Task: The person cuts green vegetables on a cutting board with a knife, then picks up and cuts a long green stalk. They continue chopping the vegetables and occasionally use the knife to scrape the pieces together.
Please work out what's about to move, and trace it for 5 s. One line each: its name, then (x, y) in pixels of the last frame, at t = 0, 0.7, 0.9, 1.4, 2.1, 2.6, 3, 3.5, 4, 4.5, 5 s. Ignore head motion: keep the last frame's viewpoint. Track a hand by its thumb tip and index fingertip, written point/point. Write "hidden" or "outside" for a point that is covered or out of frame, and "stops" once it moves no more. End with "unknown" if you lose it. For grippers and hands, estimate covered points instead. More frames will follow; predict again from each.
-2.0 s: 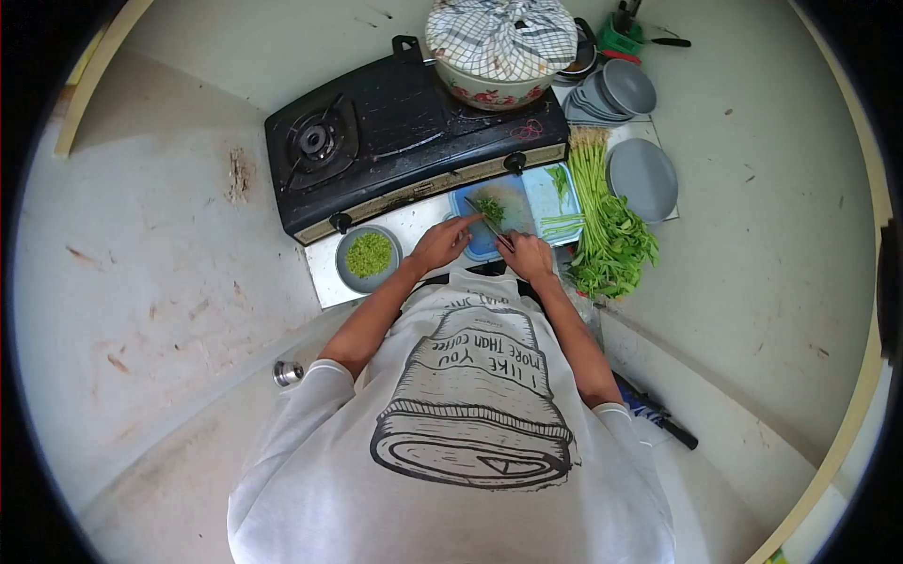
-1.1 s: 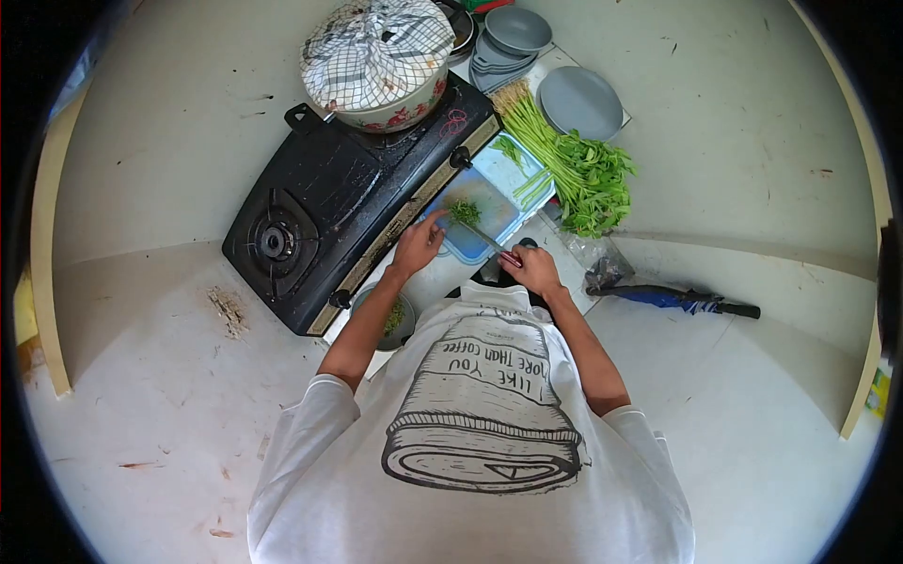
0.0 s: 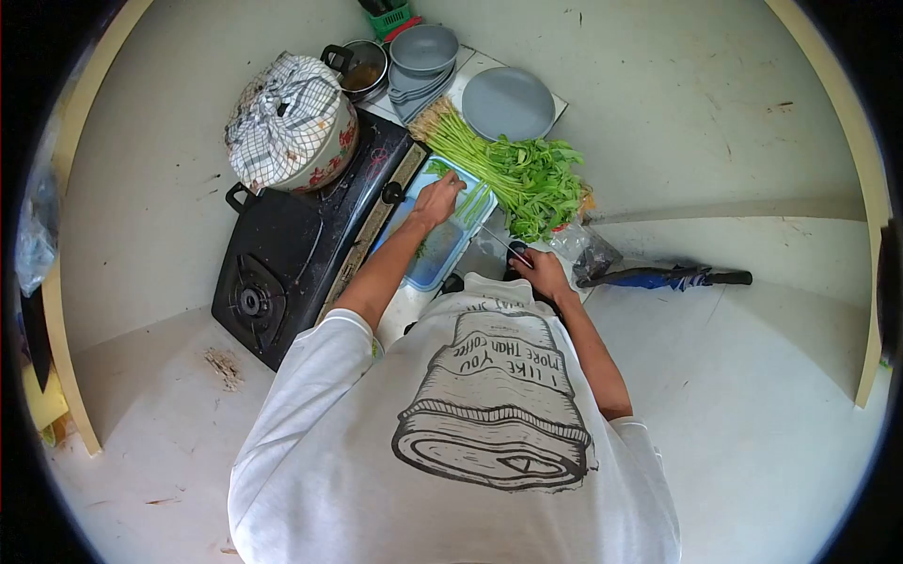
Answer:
red-handled kitchen knife: (506, 245) (506, 240) (504, 241) (490, 234) (495, 168) (453, 191) (440, 203) (420, 218) (437, 266) (418, 246) (418, 249)
leafy green sprig: (440, 171) (441, 171) (441, 171) (438, 177) (452, 217) (469, 243) (464, 258) (420, 258) (387, 293) (385, 302) (381, 291)
left hand: (451, 197)/(464, 187) (453, 185)/(461, 177) (452, 170)/(450, 165) (435, 170)/(436, 166) (448, 204)/(451, 197) (465, 234)/(468, 230) (461, 253)/(462, 249) (422, 262)/(423, 260) (390, 287)/(391, 285) (390, 298)/(391, 296) (384, 287)/(386, 285)
right hand: (513, 262)/(525, 265) (510, 253)/(519, 254) (508, 253)/(519, 254) (502, 251)/(512, 253) (493, 199)/(496, 206) (466, 223)/(467, 222) (458, 234)/(461, 233) (433, 240)/(444, 245) (453, 271)/(462, 261) (432, 244)/(438, 234) (434, 248)/(439, 237)

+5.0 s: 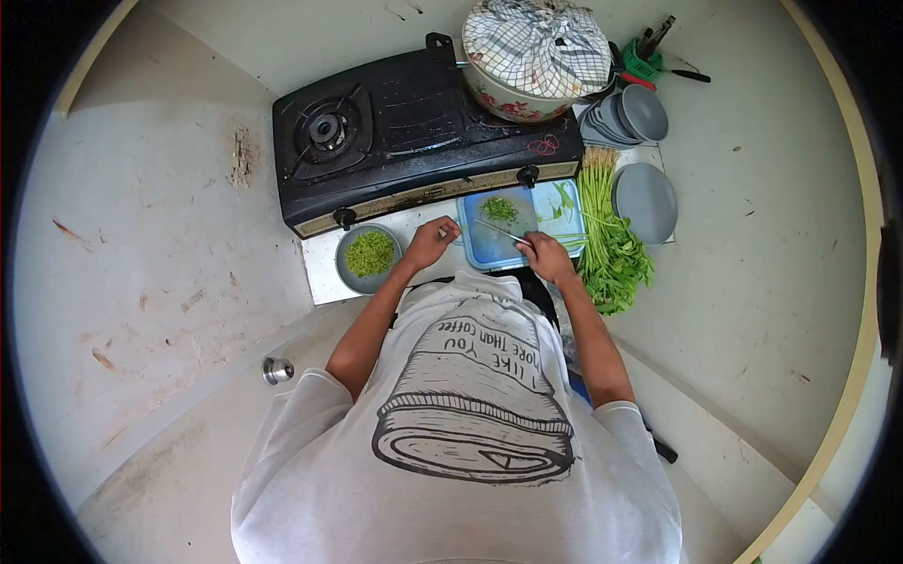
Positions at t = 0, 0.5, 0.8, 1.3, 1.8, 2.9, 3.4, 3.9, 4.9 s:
red-handled kitchen knife: (506, 233) (513, 238) (506, 223) (509, 228) (520, 239) (509, 250) (499, 254) (492, 245) (495, 246)
leafy green sprig: (446, 233) (454, 232) (450, 231) hidden hidden (481, 229) stops
left hand: (457, 233)/(457, 233) (459, 235)/(460, 234) (459, 233)/(460, 230) (488, 251)/(517, 228) (482, 241)/(504, 204) (474, 239)/(479, 232) stops
right hand: (521, 245)/(528, 240) (528, 250)/(536, 247) (523, 235)/(530, 229) (523, 244)/(534, 236) (529, 256)/(539, 251) (518, 270)/(525, 274) (507, 273)/(519, 276) (499, 260)/(510, 266) (500, 263)/(510, 268)

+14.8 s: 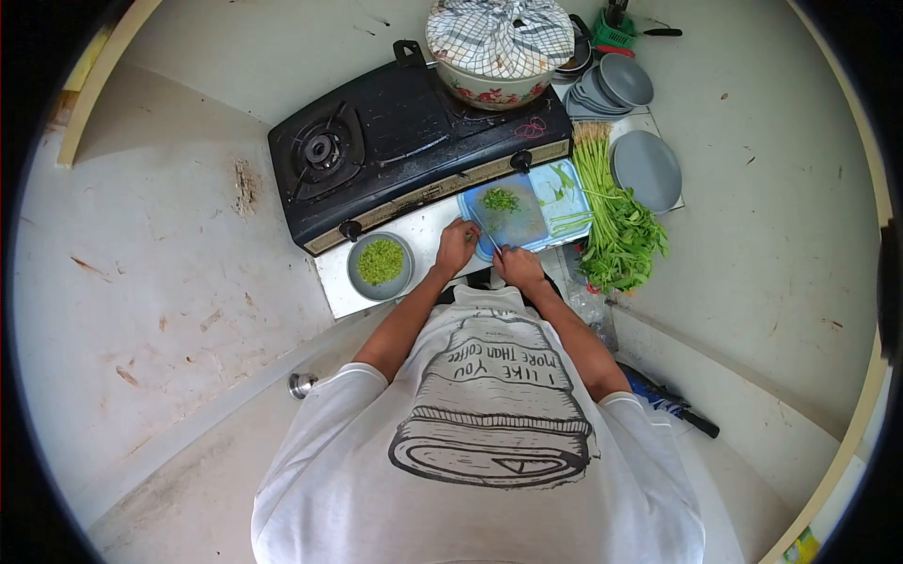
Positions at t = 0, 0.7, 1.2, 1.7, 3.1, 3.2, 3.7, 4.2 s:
red-handled kitchen knife: (490, 238) (490, 237) (485, 239) (505, 225) (493, 237) (492, 237) (503, 235) (518, 243)
leafy green sprig: (473, 234) (472, 236) (471, 236) (478, 229) (478, 231) (478, 231) (492, 228) (499, 229)
left hand: (476, 236)/(478, 232) (474, 237)/(477, 233) (474, 236)/(477, 234) (479, 229)/(479, 226) (480, 232)/(483, 229) (480, 232)/(482, 229) (491, 232)/(492, 228) (503, 229)/(505, 225)
right hand: (494, 254)/(507, 258) (494, 253)/(506, 258) (489, 254)/(502, 257) (514, 243)/(526, 242) (498, 254)/(511, 258) (497, 254)/(510, 257) (507, 250)/(518, 257) (518, 259)/(527, 266)

